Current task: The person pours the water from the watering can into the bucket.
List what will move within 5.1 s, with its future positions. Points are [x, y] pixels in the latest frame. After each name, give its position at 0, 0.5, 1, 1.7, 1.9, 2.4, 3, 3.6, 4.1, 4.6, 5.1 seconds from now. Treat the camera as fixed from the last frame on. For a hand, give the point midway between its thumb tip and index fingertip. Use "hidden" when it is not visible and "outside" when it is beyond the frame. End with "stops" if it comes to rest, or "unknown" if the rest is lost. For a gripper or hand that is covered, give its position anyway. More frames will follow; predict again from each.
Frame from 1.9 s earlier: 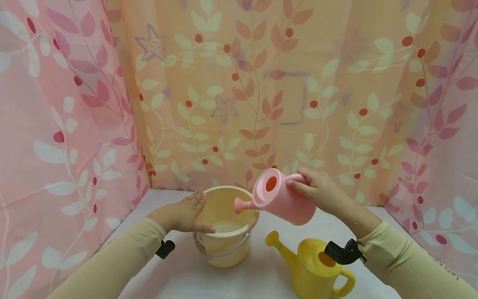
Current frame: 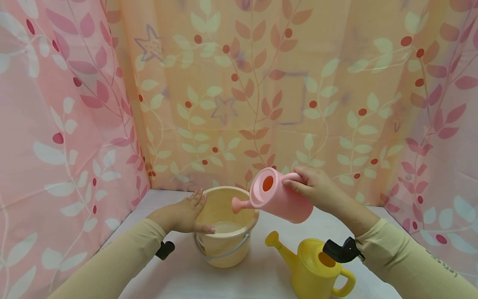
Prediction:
pink watering can: [281, 195] [280, 195] [280, 195] [280, 194] [280, 194] [280, 194] [279, 194] [276, 196] [273, 196] stops
right hand: [289, 187] [288, 187] [288, 187] [288, 187] [288, 187] [287, 187] [286, 187] [281, 190] [275, 189] [269, 191] [270, 189]

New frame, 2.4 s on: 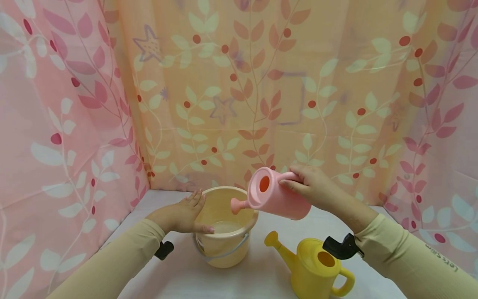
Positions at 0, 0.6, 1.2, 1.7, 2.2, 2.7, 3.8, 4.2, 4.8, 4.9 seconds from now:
pink watering can: [279, 194] [278, 194] [275, 196] [272, 196] [270, 198] [269, 197] [269, 191] stops
right hand: [286, 187] [285, 187] [280, 190] [274, 189] [268, 191] [269, 189] [263, 180] [257, 177] stops

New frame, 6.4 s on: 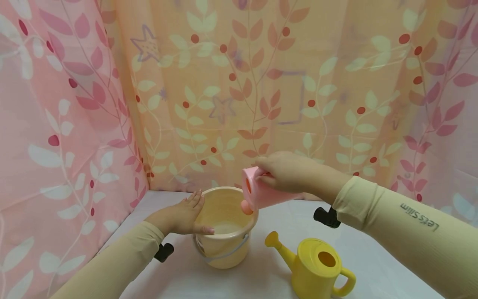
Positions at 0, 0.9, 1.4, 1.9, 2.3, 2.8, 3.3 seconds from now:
pink watering can: [269, 189] [279, 190] [284, 195] [289, 196] [299, 193] [332, 203] [360, 234]
right hand: [260, 178] [282, 179] [295, 182] [308, 182] [320, 179] [359, 198] [387, 235]

